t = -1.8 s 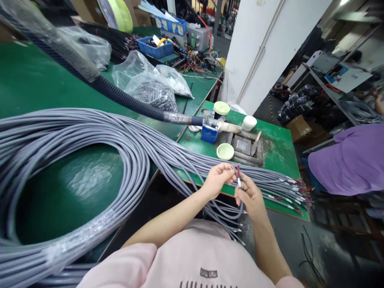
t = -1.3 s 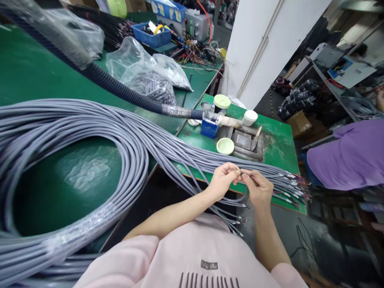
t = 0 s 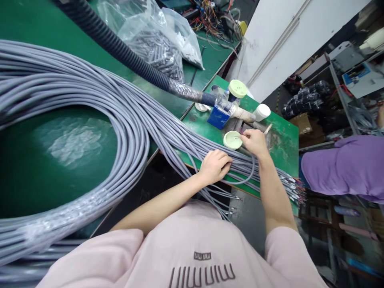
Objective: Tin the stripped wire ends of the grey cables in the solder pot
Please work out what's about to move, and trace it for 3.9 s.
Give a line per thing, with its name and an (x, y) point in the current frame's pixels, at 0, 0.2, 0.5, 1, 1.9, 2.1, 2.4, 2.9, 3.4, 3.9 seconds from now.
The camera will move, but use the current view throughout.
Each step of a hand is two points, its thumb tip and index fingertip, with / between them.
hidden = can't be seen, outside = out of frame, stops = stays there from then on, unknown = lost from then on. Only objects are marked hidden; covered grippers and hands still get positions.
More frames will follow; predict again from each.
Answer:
grey cable with stripped wire ends: (250, 176) (253, 171) (252, 170) (251, 170) (260, 181) (256, 189) (249, 198) (245, 199) (245, 198) (242, 197)
left hand: (230, 164)/(232, 162) (231, 164)/(232, 163) (231, 164)/(232, 162) (231, 164)/(232, 162) (233, 164)/(234, 163) (243, 168)/(243, 163) (243, 164)/(241, 166) (244, 171)/(249, 171) (248, 181)/(246, 179) (249, 184)/(247, 183)
right hand: (242, 136)/(243, 141) (257, 135)/(258, 141) (257, 138)/(257, 140) (256, 139)/(255, 141) (264, 148)/(264, 157) (256, 162)/(257, 172) (245, 172)/(242, 174) (242, 180)/(236, 187) (245, 165)/(246, 170) (266, 153)/(259, 162)

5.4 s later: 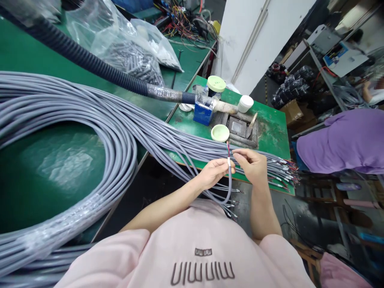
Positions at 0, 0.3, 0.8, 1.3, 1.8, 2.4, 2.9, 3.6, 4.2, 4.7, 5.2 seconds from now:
grey cable with stripped wire ends: (230, 184) (230, 183) (232, 185) (230, 185) (230, 186) (224, 181) (258, 168) (247, 149) (240, 147) (238, 147) (253, 130)
left hand: (229, 165)/(234, 166) (230, 168)/(234, 169) (233, 169)/(236, 170) (231, 170)/(235, 174) (231, 172)/(234, 176) (221, 158)/(225, 160) (235, 187)/(242, 179) (228, 169)/(233, 167) stops
right hand: (235, 155)/(232, 153) (235, 152)/(233, 152) (237, 148)/(237, 155) (235, 158)/(232, 156) (231, 158)/(232, 161) (237, 157)/(233, 152) (253, 151)/(252, 141) (235, 121)/(231, 121) (224, 122)/(223, 122) (223, 122)/(221, 123) (250, 110)/(247, 112)

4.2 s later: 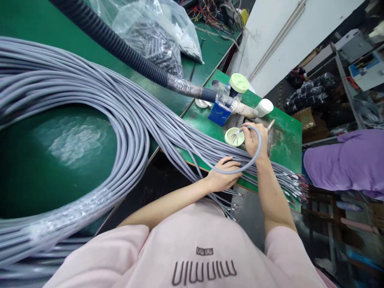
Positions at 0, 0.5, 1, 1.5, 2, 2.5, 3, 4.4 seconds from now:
grey cable with stripped wire ends: (255, 158) (253, 157) (271, 140) (257, 135) (257, 136) (259, 194) (246, 198) (243, 202)
left hand: (238, 177)/(243, 175) (237, 177)/(243, 176) (237, 178)/(243, 175) (237, 178)/(243, 177) (238, 178)/(244, 177) (251, 173)/(251, 181) (252, 178)/(252, 185) (252, 177)/(248, 185)
right hand: (243, 128)/(241, 127) (241, 128)/(239, 128) (273, 119)/(268, 120) (270, 119)/(267, 121) (270, 120)/(266, 121) (256, 189)/(251, 185) (248, 199)/(244, 191) (242, 194)/(234, 198)

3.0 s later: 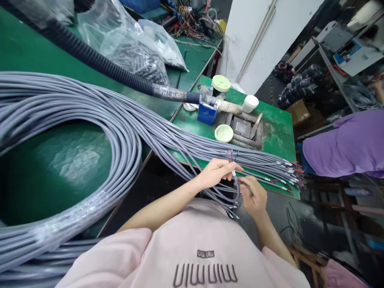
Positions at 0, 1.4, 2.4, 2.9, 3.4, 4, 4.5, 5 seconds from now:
left hand: (238, 164)/(242, 173) (239, 164)/(238, 174) (237, 162)/(235, 168) (239, 167)/(233, 177) (237, 164)/(227, 174) stops
right hand: (240, 187)/(235, 180) (234, 184)/(228, 189) (243, 182)/(238, 193) (239, 183)/(233, 192) (237, 187)/(229, 195) stops

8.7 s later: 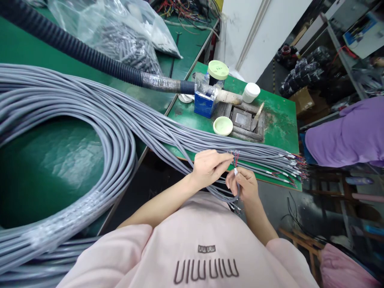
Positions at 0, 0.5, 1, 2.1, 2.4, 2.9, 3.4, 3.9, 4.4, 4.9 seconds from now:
grey cable with stripped wire ends: (238, 189) (248, 179) (247, 164) (250, 149) (250, 148) (250, 149) hidden hidden hidden hidden
left hand: (231, 161)/(234, 158) (234, 167)/(235, 168) (223, 149)/(222, 145) (223, 150)/(223, 150) (223, 150)/(223, 150) (223, 150)/(223, 150) (229, 159)/(228, 159) (230, 164)/(231, 162) (239, 167)/(238, 165) (244, 171)/(243, 169)
right hand: (237, 174)/(228, 179) (246, 162)/(235, 164) (236, 126)/(238, 134) (246, 115)/(246, 119) (246, 118)/(247, 121) (246, 119)/(246, 122) unknown

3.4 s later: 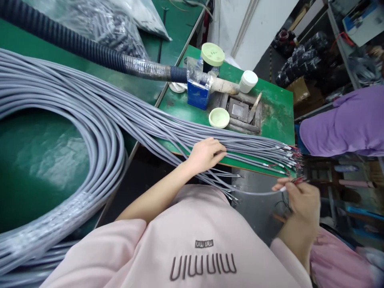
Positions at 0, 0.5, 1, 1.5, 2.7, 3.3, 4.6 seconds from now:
grey cable with stripped wire ends: hidden hidden hidden (257, 165) (235, 176) (244, 181) (241, 178)
left hand: (226, 153)/(226, 152) (228, 158)/(229, 155) (236, 160)/(236, 158) (242, 164)/(240, 161) (239, 163)/(237, 162) (240, 157)/(242, 154) (246, 162)/(243, 160)

